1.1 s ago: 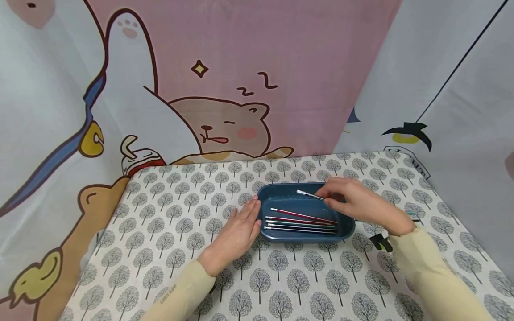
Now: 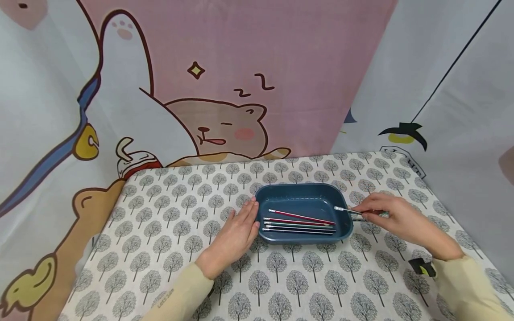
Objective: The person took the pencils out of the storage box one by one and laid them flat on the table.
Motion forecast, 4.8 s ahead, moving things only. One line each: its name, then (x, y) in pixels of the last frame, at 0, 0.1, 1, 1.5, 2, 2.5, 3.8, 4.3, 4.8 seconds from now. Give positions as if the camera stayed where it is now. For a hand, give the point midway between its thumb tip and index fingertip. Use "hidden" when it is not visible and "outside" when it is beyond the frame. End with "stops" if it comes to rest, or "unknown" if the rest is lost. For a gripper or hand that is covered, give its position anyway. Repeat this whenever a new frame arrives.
dark purple pencil: (372, 215) (376, 216) (390, 224) (389, 227) stops
right hand: (365, 215) (368, 216) (385, 225) (383, 228) (379, 230) (377, 230) (376, 230) (379, 222) (369, 205)

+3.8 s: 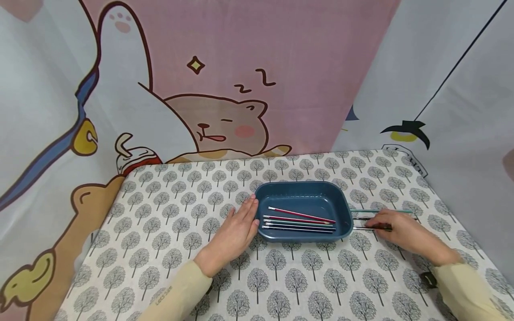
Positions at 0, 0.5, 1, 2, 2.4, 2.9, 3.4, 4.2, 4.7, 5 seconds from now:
right hand: (377, 229) (380, 221) (370, 204) (316, 199) (305, 200) (297, 203) (294, 208) (296, 214) (298, 217) (299, 218)

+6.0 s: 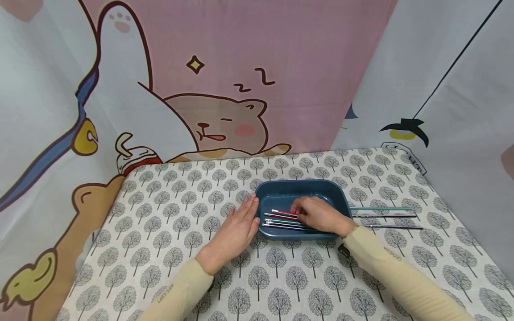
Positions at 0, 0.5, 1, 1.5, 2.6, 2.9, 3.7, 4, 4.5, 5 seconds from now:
red pencil: (304, 217) (306, 214) (310, 209) (316, 206) (342, 204) (353, 207) (384, 214) (389, 217) (396, 222) (396, 228)
right hand: (300, 216) (303, 212) (306, 208) (311, 204) (338, 204) (349, 208) (378, 215) (384, 218) (392, 223) (393, 228)

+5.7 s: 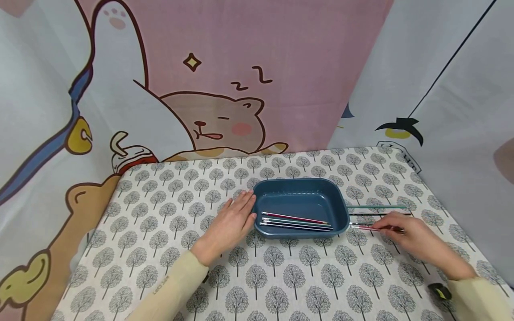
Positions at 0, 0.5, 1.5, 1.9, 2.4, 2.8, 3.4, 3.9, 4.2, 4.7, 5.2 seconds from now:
right hand: (384, 231) (380, 232) (380, 233) (379, 232) (379, 233) (378, 234) (383, 224) (365, 210) (349, 203) (320, 191) (296, 192)

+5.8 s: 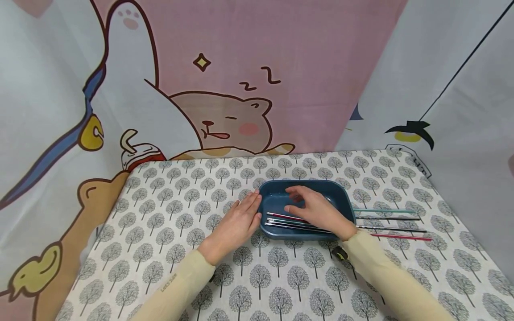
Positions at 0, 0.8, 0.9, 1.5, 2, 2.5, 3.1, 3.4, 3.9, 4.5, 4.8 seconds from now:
red pencil: (300, 218) (300, 218) (300, 218) (301, 221) (301, 222) (301, 221) (302, 221) (304, 221) (305, 215) (311, 210) (319, 208)
right hand: (291, 199) (291, 213) (291, 214) (293, 220) (295, 221) (295, 221) (295, 220) (296, 220) (298, 215) (303, 208) (311, 206)

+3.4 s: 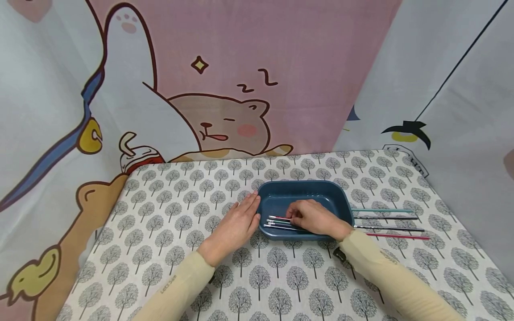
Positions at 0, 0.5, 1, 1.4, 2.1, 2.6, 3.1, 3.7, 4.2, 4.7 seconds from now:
red pencil: (302, 221) (304, 215) (309, 210) (317, 208) (343, 210) (362, 218) (379, 223) (397, 232) (400, 240) (399, 244)
right hand: (294, 221) (297, 215) (301, 208) (309, 206) (336, 209) (355, 217) (371, 222) (389, 232) (393, 239) (391, 243)

